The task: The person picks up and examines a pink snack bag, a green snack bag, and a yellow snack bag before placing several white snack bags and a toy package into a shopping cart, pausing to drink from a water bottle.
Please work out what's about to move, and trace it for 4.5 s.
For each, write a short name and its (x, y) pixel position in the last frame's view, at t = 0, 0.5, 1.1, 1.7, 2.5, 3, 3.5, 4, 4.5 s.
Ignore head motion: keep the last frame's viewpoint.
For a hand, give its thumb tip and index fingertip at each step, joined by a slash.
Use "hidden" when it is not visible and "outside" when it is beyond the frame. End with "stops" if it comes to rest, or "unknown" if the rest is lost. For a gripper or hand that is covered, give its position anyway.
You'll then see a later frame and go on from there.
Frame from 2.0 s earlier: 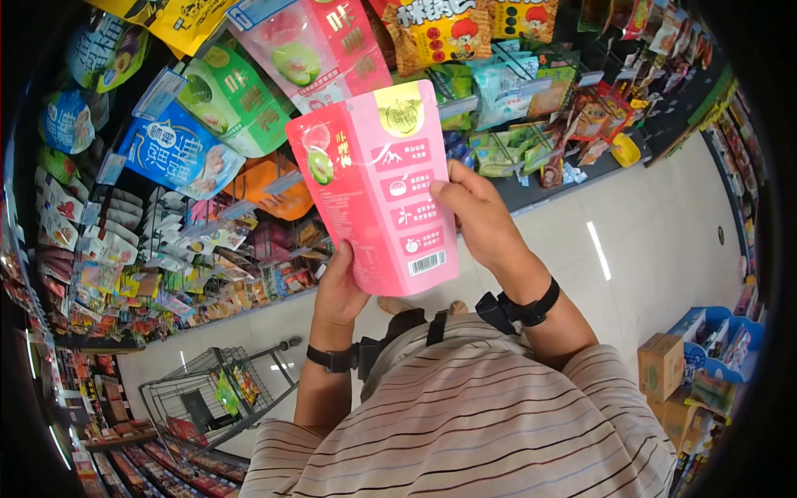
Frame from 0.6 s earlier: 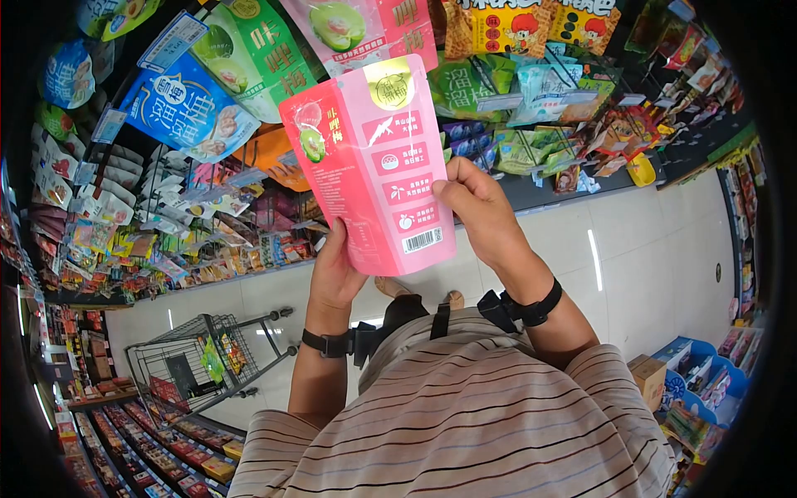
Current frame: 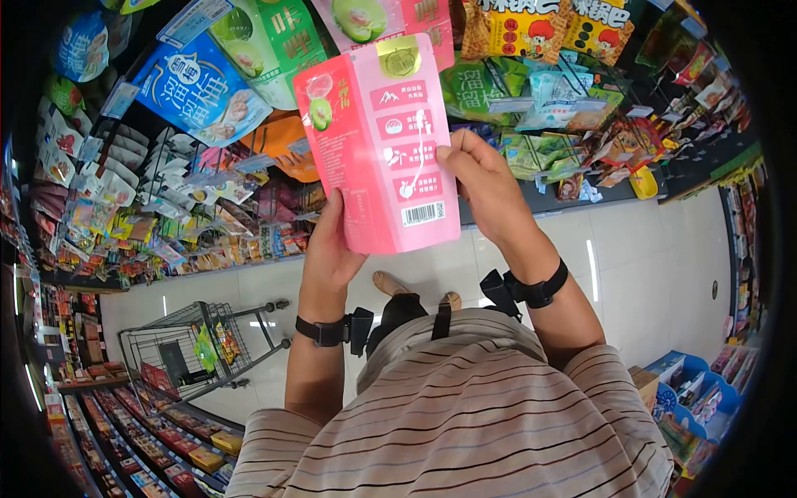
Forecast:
pink plum snack bag: (380, 144) (376, 154) (353, 197) (343, 196) (376, 164) (393, 128) (373, 116) (364, 144) (380, 131)
left hand: (331, 189)/(363, 170) (312, 181)/(358, 163) (313, 141)/(351, 129) (320, 134)/(346, 119) (330, 97)/(339, 98) (322, 85)/(328, 88) (308, 100)/(318, 97) (294, 113)/(321, 95) (307, 94)/(317, 73)
right hand: (441, 150)/(442, 161) (445, 140)/(431, 134) (408, 165)/(383, 160) (399, 167)/(374, 164) (392, 264)/(377, 259) (374, 254)/(363, 246) (368, 269)/(351, 248) (480, 128)/(444, 139) (440, 98)/(422, 94)

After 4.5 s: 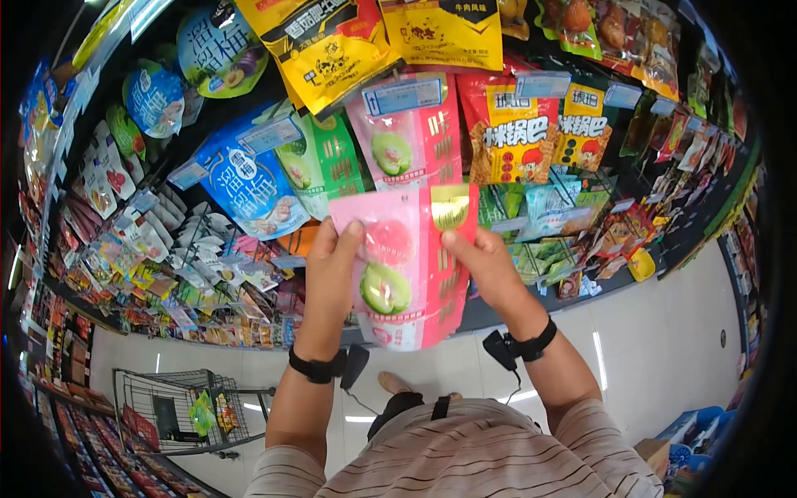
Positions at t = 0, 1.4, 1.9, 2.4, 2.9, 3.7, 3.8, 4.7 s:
pink plum snack bag: (406, 261) (411, 161) (414, 151) (417, 147) (415, 150) (415, 161) stops
left hand: (355, 226)/(361, 207) (365, 120)/(371, 108) (361, 112)/(373, 106) (363, 113)/(369, 110) (375, 167)/(372, 149) (406, 278)/(413, 272) (406, 295)/(413, 287) (231, 408)/(242, 407)
right hand: (447, 236)/(435, 230) (443, 111)/(435, 110) (448, 104)/(441, 102) (441, 100)/(438, 100) (437, 100)/(432, 101) (490, 338)/(427, 311) (501, 443)/(422, 446) (269, 388)/(272, 386)

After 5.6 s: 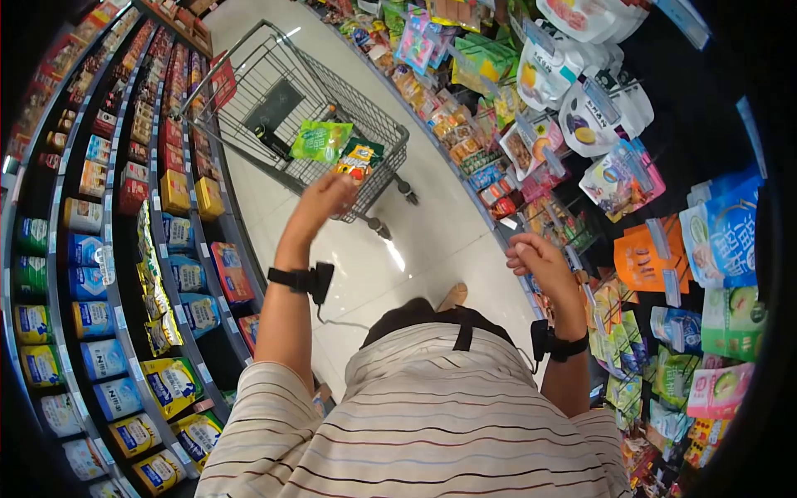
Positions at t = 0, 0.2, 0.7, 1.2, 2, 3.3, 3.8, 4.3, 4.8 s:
green plum snack bag: (321, 141) (321, 141) (321, 141) (321, 137) (319, 125) (595, 276) (588, 292) (573, 308) (591, 345)
left hand: (349, 180)/(354, 184) (328, 122)/(331, 128) (311, 115)/(315, 121) (324, 149)/(325, 160) (320, 129)/(322, 132) (517, 275)/(528, 271) (592, 238)/(595, 230) (588, 239)/(589, 247) (603, 282)/(602, 288)
right hand: (521, 246)/(512, 243) (523, 228)/(514, 228) (472, 157)/(470, 166) (439, 145)/(440, 155) (445, 151)/(444, 157) (651, 316)/(643, 290) (629, 341)/(625, 313) (619, 347)/(615, 325) (623, 393)/(615, 371)

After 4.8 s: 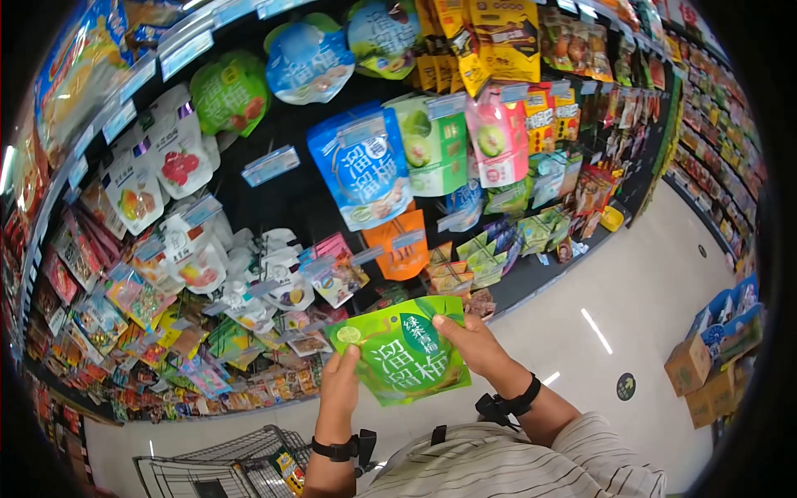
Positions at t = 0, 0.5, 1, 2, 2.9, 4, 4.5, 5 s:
green plum snack bag: (402, 351) (500, 307) (526, 280) (524, 287) (563, 292) (593, 240) (580, 229) (566, 233)
left hand: (350, 347)/(363, 340) (463, 318)/(463, 310) (497, 266)/(503, 267) (497, 281)/(504, 282) (544, 299)/(545, 297) (574, 240)/(576, 243) (562, 230)/(564, 233) (549, 240)/(550, 242)
right hand: (436, 321)/(424, 328) (542, 278)/(526, 283) (564, 278)/(545, 284) (556, 282)/(539, 291) (587, 298)/(575, 299) (613, 245)/(602, 249) (599, 229)/(588, 237) (584, 225)/(575, 235)

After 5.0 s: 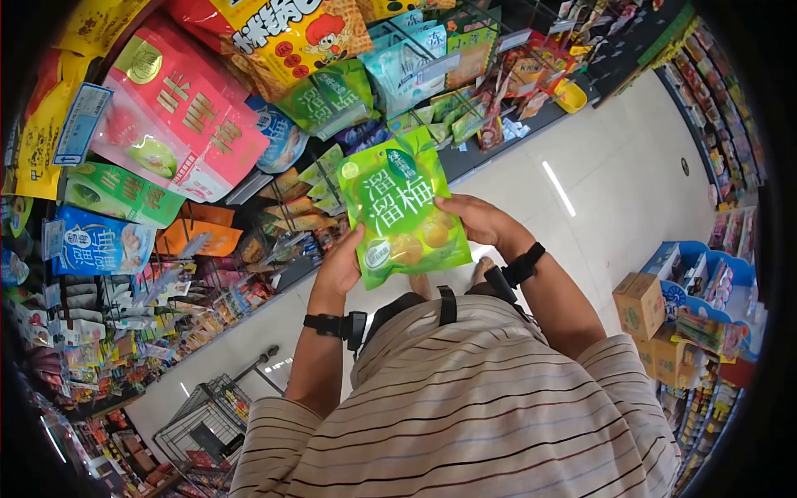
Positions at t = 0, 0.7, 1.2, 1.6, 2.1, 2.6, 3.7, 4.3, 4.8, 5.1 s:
green plum snack bag: (402, 207) (410, 198) (401, 193) (402, 198) (415, 189) (433, 191) (396, 197) (388, 216) (387, 209) (385, 218)
left hand: (360, 226)/(374, 218) (366, 215)/(380, 208) (357, 211)/(370, 203) (358, 222)/(370, 210) (387, 216)/(374, 200) (427, 192)/(416, 185) (408, 196)/(435, 195) (375, 200)/(380, 194) (356, 216)/(347, 210) (341, 218)/(347, 206)
right hand: (438, 198)/(425, 207) (458, 204)/(441, 202) (451, 206)/(435, 201) (443, 207)/(428, 204) (443, 198)/(433, 195) (460, 217)/(452, 185) (422, 242)/(423, 196) (381, 233)/(382, 193) (402, 198)/(395, 202) (408, 189)/(399, 195)

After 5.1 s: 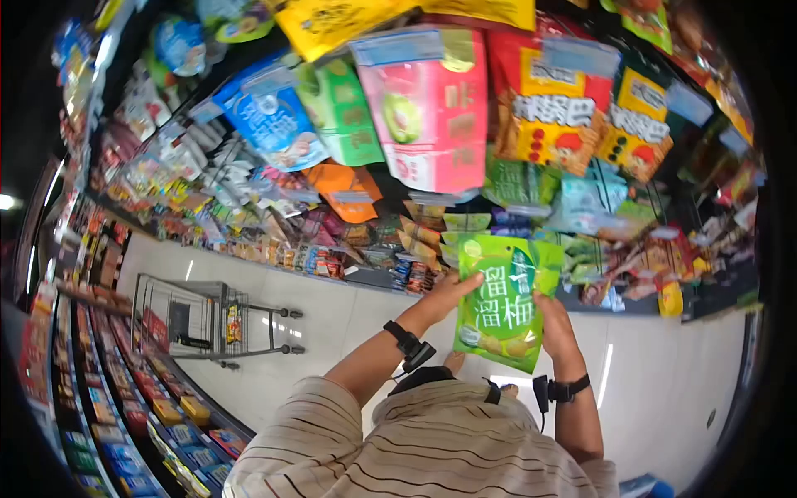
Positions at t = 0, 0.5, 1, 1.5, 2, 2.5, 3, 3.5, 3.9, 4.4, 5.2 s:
green plum snack bag: (506, 300) (504, 292) (490, 282) (494, 290) (510, 287) (516, 269) (509, 253) (520, 250) (520, 247) (520, 237) (520, 232)
left hand: (478, 275)/(483, 271) (481, 268)/(484, 268) (463, 254)/(475, 260) (470, 262)/(479, 269) (488, 255)/(492, 265) (501, 239)/(501, 246) (487, 226)/(487, 232) (497, 227)/(494, 235) (493, 224)/(488, 235) (490, 216)/(491, 226) (491, 210)/(487, 222)
right hand: (538, 293)/(526, 292) (538, 287)/(526, 290) (527, 271)/(516, 275) (531, 280)/(522, 281) (549, 303)/(539, 303) (551, 289)/(542, 287) (547, 266)/(541, 262) (555, 250)/(547, 245) (558, 246)/(550, 240) (559, 228)/(552, 226) (559, 219)/(550, 218)

